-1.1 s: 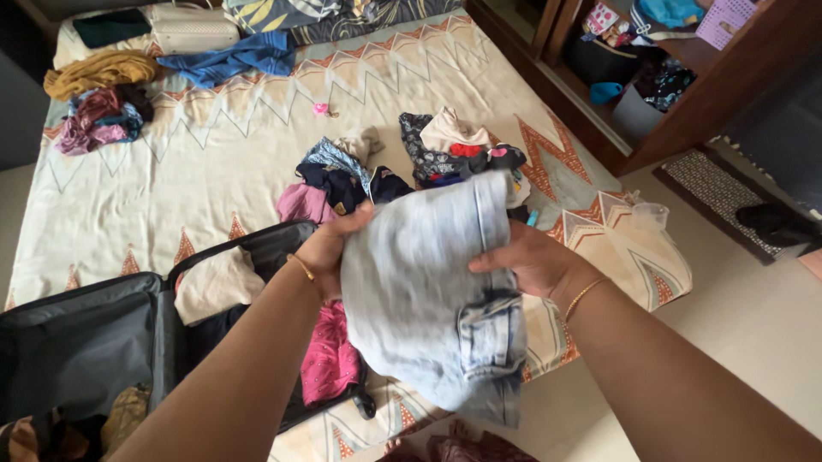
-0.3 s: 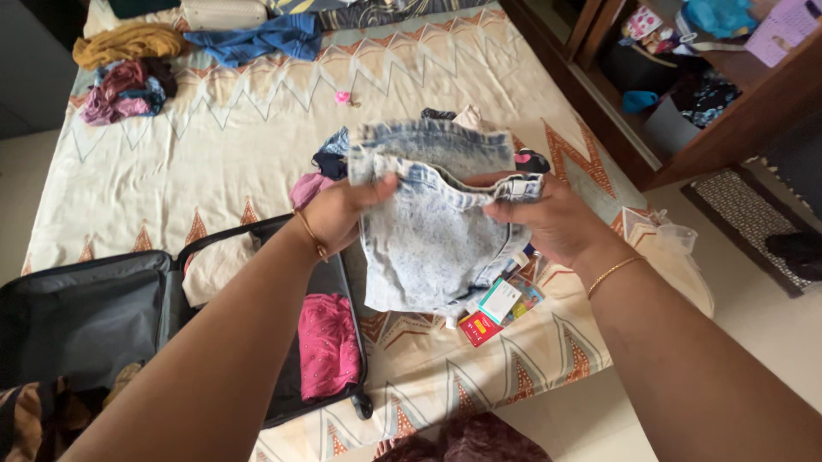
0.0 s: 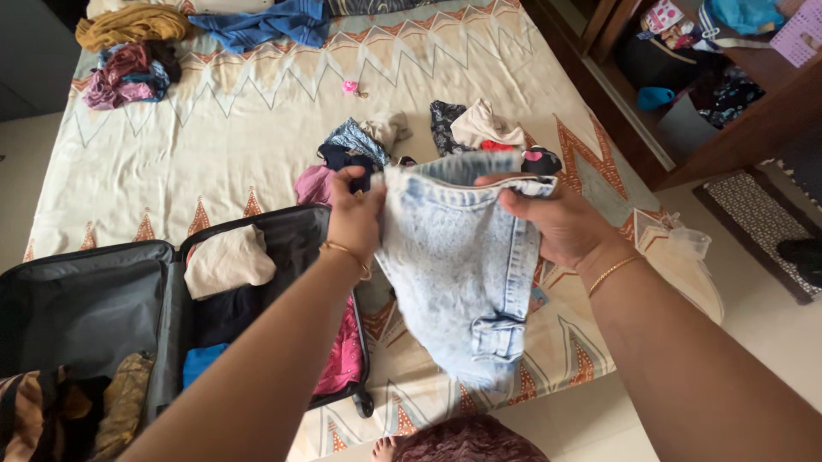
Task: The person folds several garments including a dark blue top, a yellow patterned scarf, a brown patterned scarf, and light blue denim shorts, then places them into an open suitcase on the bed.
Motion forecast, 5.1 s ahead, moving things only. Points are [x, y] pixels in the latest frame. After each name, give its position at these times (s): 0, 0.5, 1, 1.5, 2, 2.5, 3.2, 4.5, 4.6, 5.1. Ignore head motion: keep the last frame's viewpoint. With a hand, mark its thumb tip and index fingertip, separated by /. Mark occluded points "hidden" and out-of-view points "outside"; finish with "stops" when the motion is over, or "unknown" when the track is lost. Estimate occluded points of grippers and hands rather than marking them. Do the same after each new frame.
light blue denim shorts: [460, 263] [466, 226] [430, 150] [405, 303] [422, 343] [411, 334] [411, 314] [422, 300] stops
left hand: [376, 180]/[372, 176] [421, 222]/[422, 205] [403, 80]/[391, 55] [388, 398]/[395, 386] [423, 385]/[416, 364] [419, 373]/[422, 380] [402, 403]/[407, 388] [418, 333]/[397, 324] [424, 325]/[396, 306] [418, 326]/[384, 319]
right hand: [500, 198]/[479, 184] [492, 164]/[483, 151] [496, 93]/[506, 72] [462, 386]/[450, 375] [457, 434]/[447, 429] [442, 387]/[438, 378] [418, 410]/[415, 385] [442, 355]/[432, 335] [444, 342]/[433, 323] [433, 316]/[434, 306]

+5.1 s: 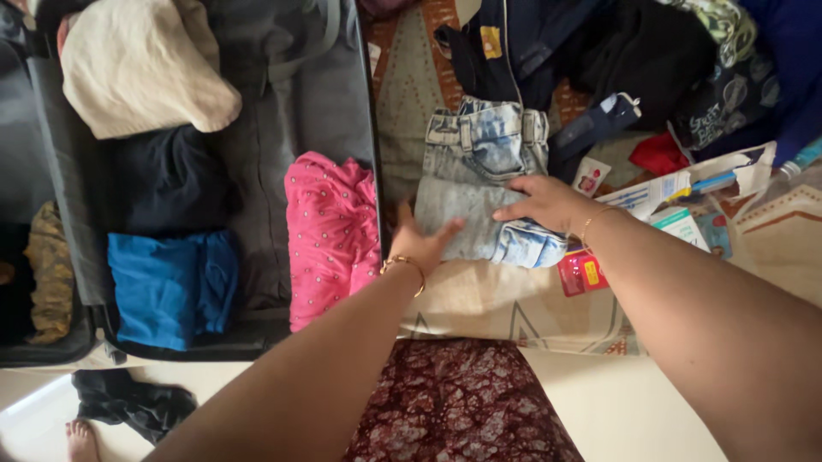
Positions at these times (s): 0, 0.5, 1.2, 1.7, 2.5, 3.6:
light blue denim shorts: [485, 186] [483, 170] [477, 156] [271, 203] [298, 10] [337, 22]
left hand: [461, 225]/[404, 200] [443, 153]/[441, 178] [450, 156]/[469, 134] [241, 200]/[238, 190] [312, 70]/[240, 13] [336, 115]/[305, 41]
right hand: [493, 214]/[495, 195] [480, 246]/[473, 177] [504, 136]/[477, 141] [364, 239]/[326, 235] [318, 83]/[322, 73] [285, 12]/outside

